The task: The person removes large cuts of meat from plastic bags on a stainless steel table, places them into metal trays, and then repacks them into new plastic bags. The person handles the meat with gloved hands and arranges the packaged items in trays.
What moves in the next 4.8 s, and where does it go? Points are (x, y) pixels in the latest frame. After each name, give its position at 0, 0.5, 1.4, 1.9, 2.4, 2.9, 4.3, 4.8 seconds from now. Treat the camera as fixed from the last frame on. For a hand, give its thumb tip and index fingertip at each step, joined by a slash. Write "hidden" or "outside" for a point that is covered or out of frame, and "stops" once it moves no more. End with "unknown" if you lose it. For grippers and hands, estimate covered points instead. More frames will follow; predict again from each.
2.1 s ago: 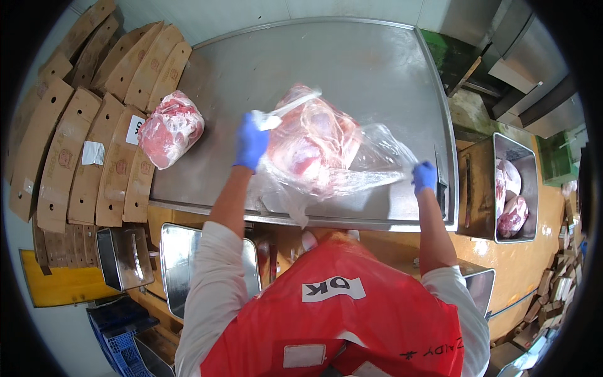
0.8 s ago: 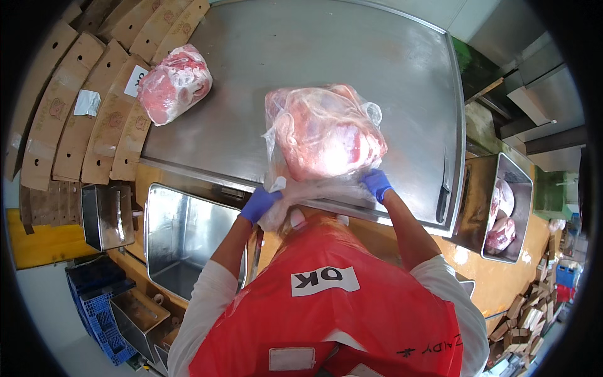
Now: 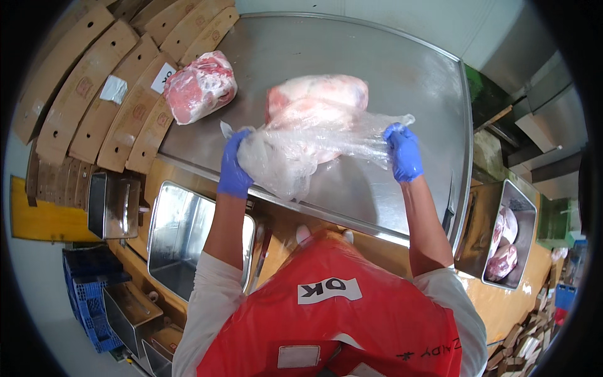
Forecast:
large raw pork leg: (316, 115) (303, 89) (312, 108) (311, 112) (313, 147) (341, 103) (353, 150) (359, 148)
clear plastic bag with white label: (306, 151) (323, 174) (315, 184) (312, 185) (301, 198) (335, 127) (287, 166) (308, 157)
left hand: (244, 134)/(252, 133) (259, 203)/(260, 193) (285, 156)/(280, 145) (274, 162)/(280, 165) (256, 177)/(259, 174) (240, 124)/(241, 124) (232, 169)/(230, 156) (318, 125)/(313, 109)
right hand: (390, 132)/(387, 135) (406, 201)/(398, 204) (351, 131)/(353, 128) (355, 155)/(353, 158) (372, 150)/(367, 152) (442, 152)/(437, 153) (397, 114)/(399, 112) (356, 142)/(355, 129)

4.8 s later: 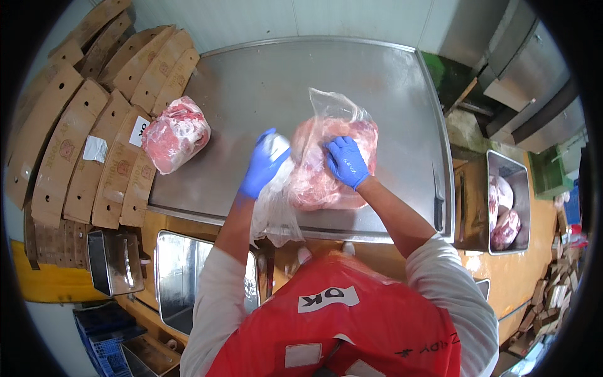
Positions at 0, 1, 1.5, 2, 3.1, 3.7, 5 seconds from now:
large raw pork leg: (334, 163) (323, 163) (319, 170) (317, 177) (315, 114) (335, 105) (333, 107)
clear plastic bag with white label: (287, 184) (310, 209) (296, 215) (304, 220) (315, 162) (298, 201) (296, 199)
left hand: (290, 151)/(282, 137) (241, 189)/(234, 185) (275, 201)/(273, 197) (281, 216)/(273, 204) (298, 160)/(305, 159) (245, 254)/(244, 246) (264, 258)/(260, 245)
right hand: (329, 158)/(326, 146) (400, 215)/(400, 212) (375, 165)/(362, 166) (381, 171)/(371, 174) (347, 141)/(347, 146) (357, 164)/(357, 168) (342, 152)/(340, 154)

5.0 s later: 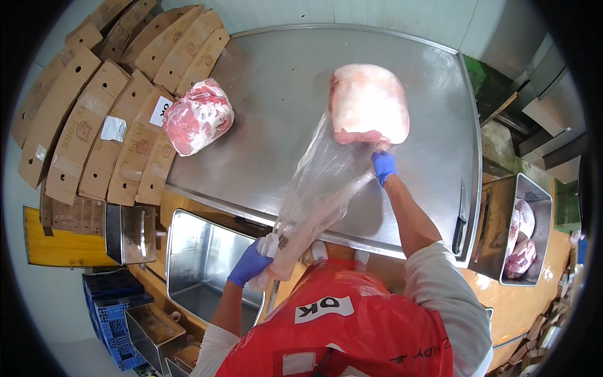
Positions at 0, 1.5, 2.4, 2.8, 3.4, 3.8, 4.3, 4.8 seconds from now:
large raw pork leg: (368, 106) (389, 127) (385, 135) (385, 135) (385, 135) (388, 139) (377, 147) (363, 166)
clear plastic bag with white label: (316, 198) (347, 186) (353, 201) (334, 195) (335, 185) (339, 172) (330, 165) (309, 201)
left hand: (273, 256)/(272, 240) (336, 203)/(343, 206) (315, 226)/(311, 213) (292, 244)/(282, 236) (328, 172)/(313, 155) (386, 128)/(377, 107) (322, 122)/(315, 116) (287, 188)/(283, 179)
right hand: (372, 154)/(370, 155) (324, 252)/(325, 248) (393, 202)/(398, 201) (406, 124)/(408, 123) (405, 172)/(411, 167) (396, 186)/(398, 175) (403, 205)/(403, 193) (416, 190)/(406, 185)

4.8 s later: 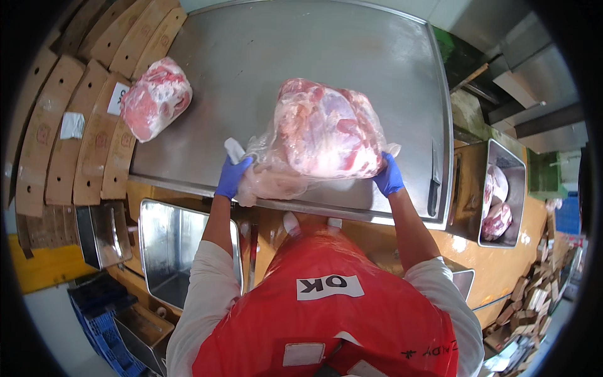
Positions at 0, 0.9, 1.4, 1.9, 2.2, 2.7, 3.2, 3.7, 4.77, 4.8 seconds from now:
large raw pork leg: (330, 130) (305, 172) (297, 114) (307, 115) (312, 118) (311, 122) (305, 62) (329, 68) (344, 123) (342, 124)
clear plastic bag with white label: (275, 172) (288, 222) (284, 188) (258, 182) (276, 185) (294, 196) (306, 135) (292, 157) (304, 176) (301, 178)
left hand: (251, 160)/(246, 151) (253, 198)/(259, 185) (234, 195)/(237, 187) (224, 190)/(217, 184) (270, 160)/(258, 141) (290, 166)/(296, 163) (282, 112)/(290, 111) (252, 142)/(259, 137) (293, 140)/(288, 141) (288, 140)/(283, 142)
right hand: (386, 153)/(375, 148) (368, 174)/(354, 170) (369, 172)/(368, 173) (362, 131)/(359, 127) (359, 148)/(357, 146) (335, 178)/(331, 178) (357, 95)/(350, 89) (358, 125)/(350, 127) (378, 168)/(379, 167) (382, 170)/(383, 170)

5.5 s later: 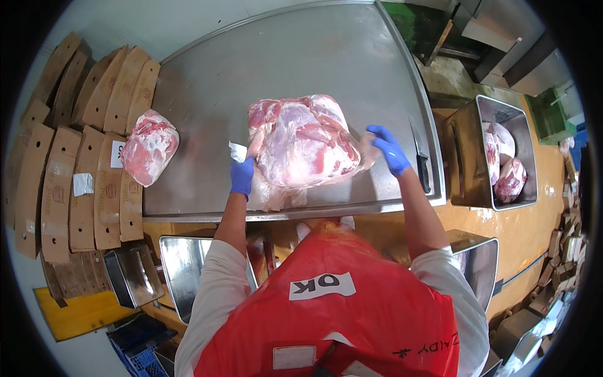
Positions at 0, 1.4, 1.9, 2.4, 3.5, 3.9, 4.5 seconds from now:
large raw pork leg: (303, 140) (309, 141) (267, 135) (282, 132) (390, 100) (406, 146) (406, 146)
clear plastic bag with white label: (281, 193) (270, 198) (288, 206) (304, 209) (290, 211) (264, 211) (294, 182)
left hand: (249, 156)/(248, 157) (252, 189)/(256, 191) (266, 192)/(271, 192) (289, 189)/(293, 187) (264, 226)/(263, 218) (236, 207)/(235, 197) (276, 173)/(264, 160)
right hand: (368, 138)/(365, 130) (359, 160)/(359, 156) (300, 177)/(298, 179) (310, 172)/(309, 178) (345, 129)/(341, 129) (294, 152)/(289, 150) (338, 185)/(336, 172)

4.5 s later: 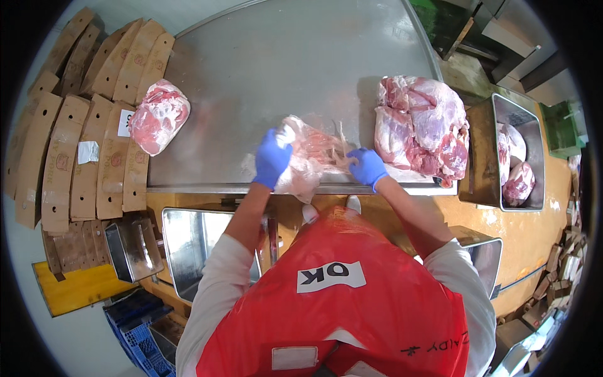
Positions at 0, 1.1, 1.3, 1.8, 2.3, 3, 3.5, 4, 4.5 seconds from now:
clear plastic bag with white label: (306, 156) (300, 158) (312, 169) (420, 330) outside hidden hidden hidden hidden
left hand: (289, 146)/(278, 131) (283, 171)/(293, 161) (298, 159)/(317, 163) (400, 346)/(427, 319) (432, 303)/(435, 292) (355, 214)/(354, 209) (346, 116)/(346, 118) (370, 85)/(380, 90) (363, 121)/(362, 104)
right hand: (351, 163)/(350, 151) (286, 167)/(302, 147) (297, 170)/(326, 144) (424, 341)/(443, 328) outside (423, 326)/(422, 325) (444, 223)/(440, 221) (462, 154)/(450, 150) (449, 134)/(437, 127)

